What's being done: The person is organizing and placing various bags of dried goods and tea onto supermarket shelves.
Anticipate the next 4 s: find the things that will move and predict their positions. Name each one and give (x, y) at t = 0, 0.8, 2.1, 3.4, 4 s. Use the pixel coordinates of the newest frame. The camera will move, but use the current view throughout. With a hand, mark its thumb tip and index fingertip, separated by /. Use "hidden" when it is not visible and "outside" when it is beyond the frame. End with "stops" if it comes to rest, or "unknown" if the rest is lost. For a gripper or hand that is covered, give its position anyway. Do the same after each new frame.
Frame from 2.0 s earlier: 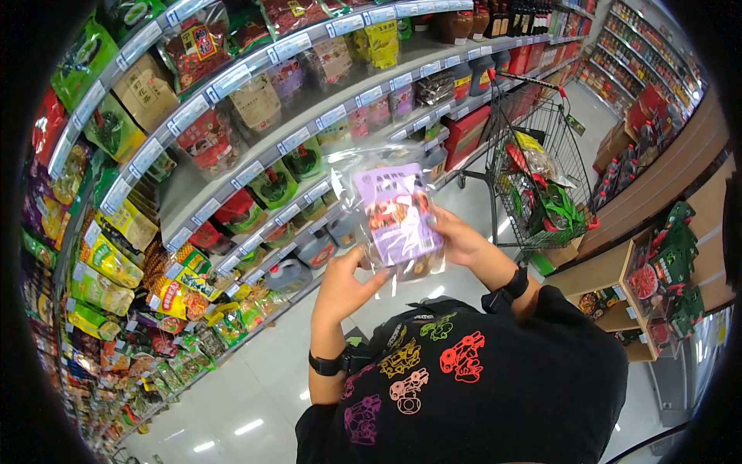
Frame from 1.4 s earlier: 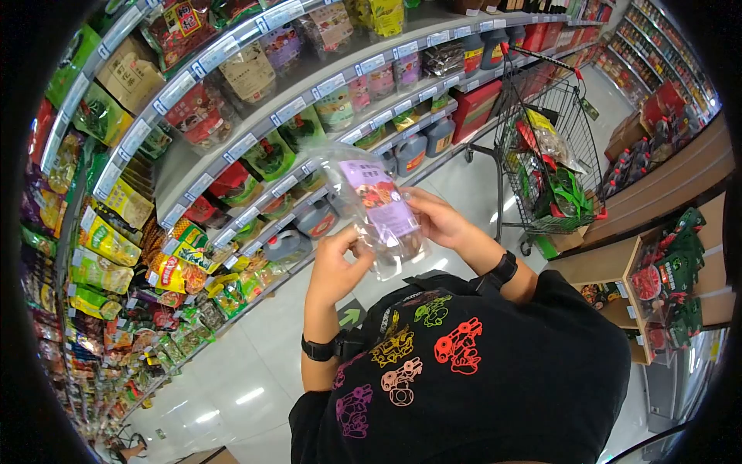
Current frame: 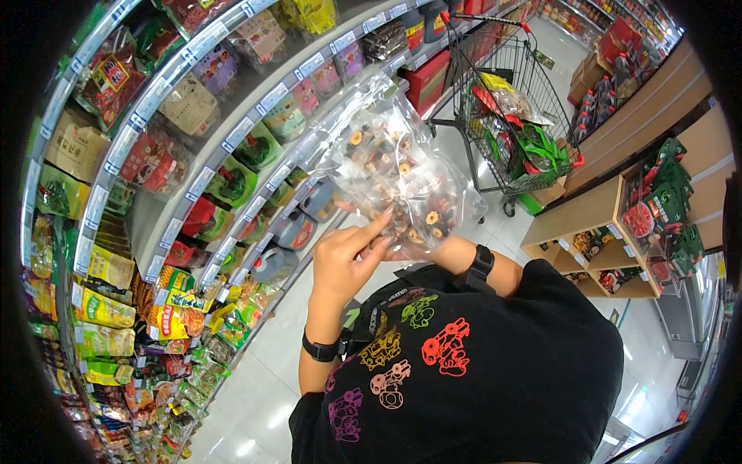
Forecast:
clear tea pouch with purple label: (394, 172) (368, 159) (334, 190) (389, 149) (390, 157)
left hand: (382, 244)/(385, 215) (369, 217)/(358, 215) (311, 212)/(322, 205) (386, 245)/(368, 196) (389, 245)/(370, 202)
right hand: (386, 206)/(352, 194) (400, 188)/(426, 133) (389, 212)/(373, 199) (408, 154)/(350, 162) (392, 173)/(345, 178)

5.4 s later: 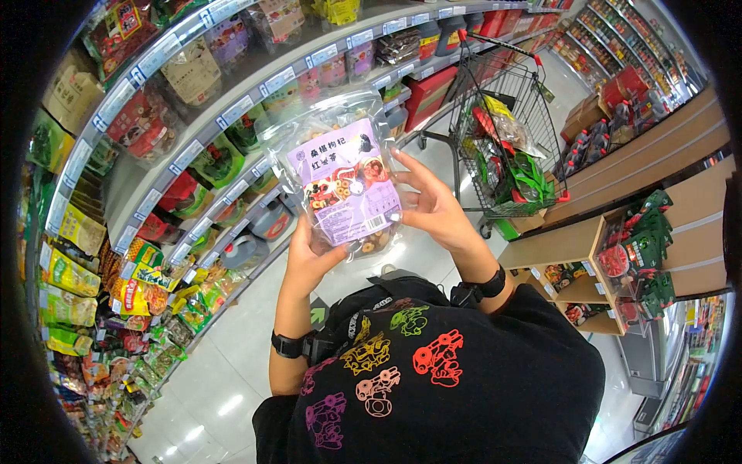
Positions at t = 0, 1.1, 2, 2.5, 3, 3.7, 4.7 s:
clear tea pouch with purple label: (341, 180) (331, 188) (324, 178) (333, 181) (332, 182) (343, 172) (362, 145)
left hand: (349, 245)/(325, 195) (321, 257)/(318, 206) (317, 247)/(308, 199) (321, 265)/(281, 210) unknown
right hand: (395, 220)/(396, 154) (410, 262)/(387, 168) (399, 247)/(377, 162) (397, 209)/(377, 167) (392, 211)/(366, 170) (403, 207)/(386, 163) (424, 188)/(414, 148)

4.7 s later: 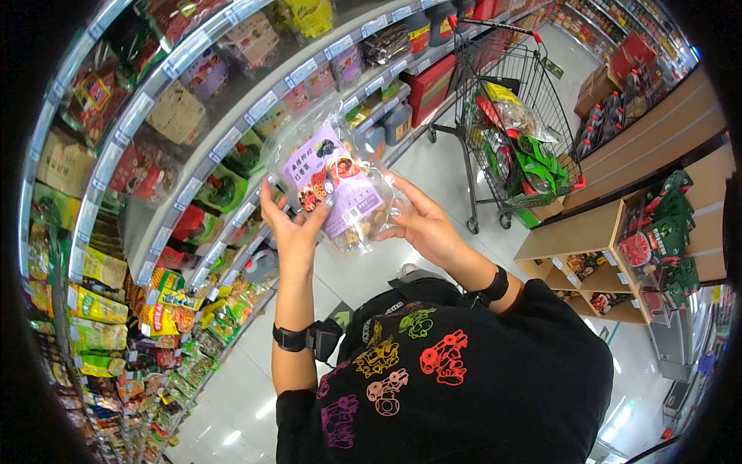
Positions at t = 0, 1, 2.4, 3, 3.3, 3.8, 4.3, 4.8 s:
clear tea pouch with purple label: (330, 177) (336, 111) (239, 80) (215, 72) (221, 73) (233, 73) (217, 85) (223, 87)
left hand: (327, 205)/(267, 181) (332, 129)/(284, 106) (228, 95)/(213, 93) (185, 74)/(190, 75) (192, 78)/(199, 82) (201, 70)/(190, 72) (219, 87)/(181, 98) (215, 104)/(194, 102)
right hand: (396, 216)/(385, 172) (365, 151)/(366, 113) (255, 78)/(259, 57) (233, 55)/(235, 55) (238, 59)/(239, 60) (245, 51)/(244, 59) (232, 88)/(237, 53) (242, 83)/(242, 50)

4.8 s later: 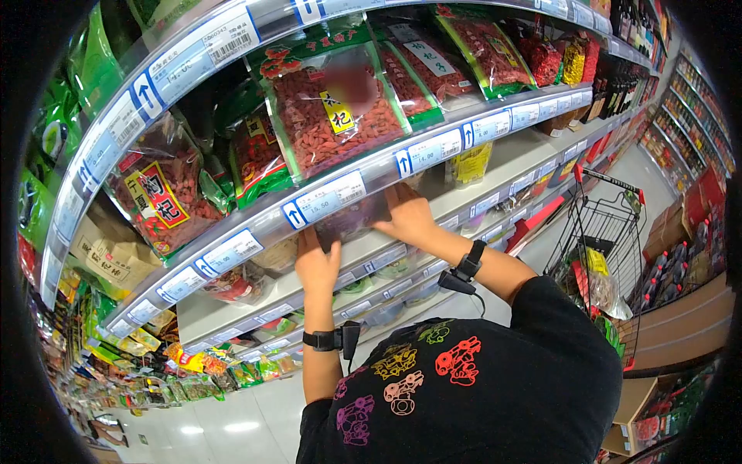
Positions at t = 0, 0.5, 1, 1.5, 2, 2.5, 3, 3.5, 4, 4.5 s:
clear tea pouch with purple label: (350, 220) (346, 224) (332, 229) (341, 226) (345, 225) (342, 227) (381, 207) stops
left hand: (336, 239)/(308, 221) (340, 237)/(303, 222) (338, 233)/(304, 220) (346, 228)/(310, 216) (347, 225)/(309, 210) (335, 236)/(315, 225) (470, 311)/(475, 304) (572, 351)/(576, 346) (612, 297)/(615, 290) (610, 280)/(606, 271)
right hand: (375, 224)/(386, 180) (384, 203)/(386, 176) (385, 196)/(368, 177) (395, 192)/(389, 175) (371, 207)/(378, 191) (368, 208)/(380, 181) (480, 259)/(483, 251) (589, 346)/(588, 347) (608, 313)/(604, 314) (611, 295)/(604, 301)

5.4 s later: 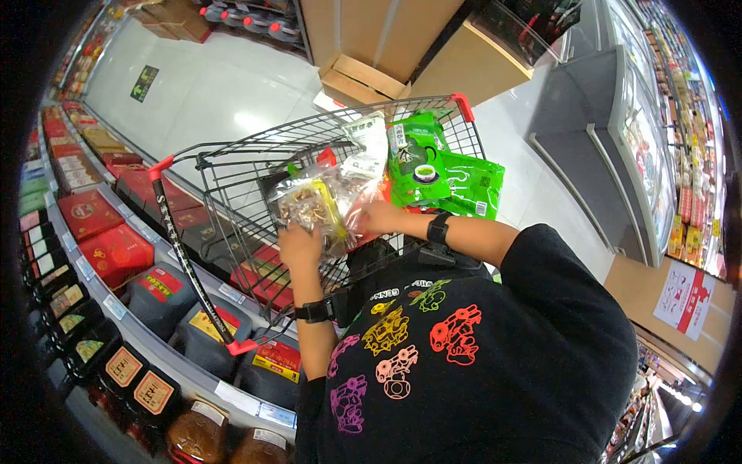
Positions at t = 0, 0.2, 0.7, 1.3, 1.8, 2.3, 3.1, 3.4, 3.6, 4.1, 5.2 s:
clear tea pouch with purple label: (321, 209) (317, 209) (358, 200) (368, 202) (521, 254) (527, 362) (569, 411) (564, 415) (566, 417) (561, 419) (536, 431)
left hand: (315, 227)/(295, 226) (361, 206)/(344, 193) (358, 226)/(353, 210) (372, 216)/(373, 205) (538, 303)/(532, 299) (531, 372)/(510, 381) (571, 412)/(560, 414) (569, 415)/(556, 421) (573, 417)/(561, 425) (560, 419)/(550, 423) (549, 412)/(533, 422)
right hand: (361, 225)/(365, 216) (374, 209)/(374, 208) (367, 196)/(371, 199) (374, 188)/(374, 182) (507, 226)/(491, 193) (535, 342)/(519, 343) (571, 408)/(558, 414) (563, 410)/(552, 416) (559, 412)/(550, 417) (559, 414)/(551, 420) (529, 423)/(524, 427)

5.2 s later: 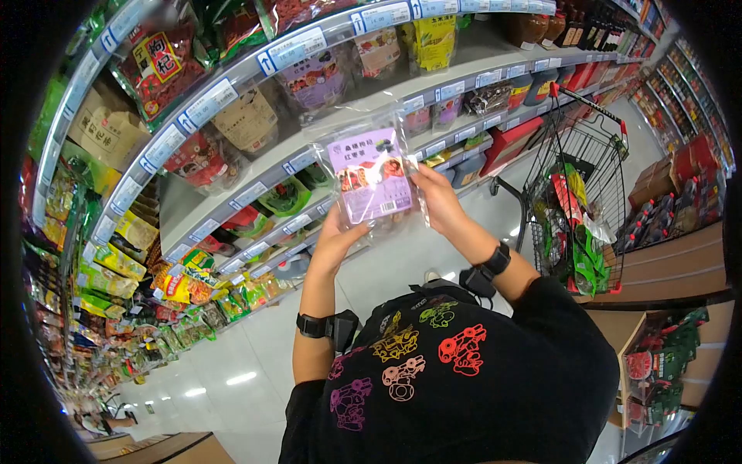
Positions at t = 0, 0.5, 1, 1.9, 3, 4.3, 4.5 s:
clear tea pouch with purple label: (369, 172) (325, 92) (318, 85) (321, 85) hidden hidden hidden
left hand: (366, 223)/(353, 193) (330, 136)/(308, 117) (323, 117)/(298, 104) (322, 149)/(303, 137) (564, 261)/(566, 260) (583, 170)/(580, 165) (581, 174)/(576, 168)
right hand: (413, 173)/(399, 165) (351, 131)/(361, 74) (344, 110)/(357, 78) (408, 93)/(416, 77) (586, 270)/(578, 268) (587, 192)/(581, 197) (583, 195)/(578, 196)

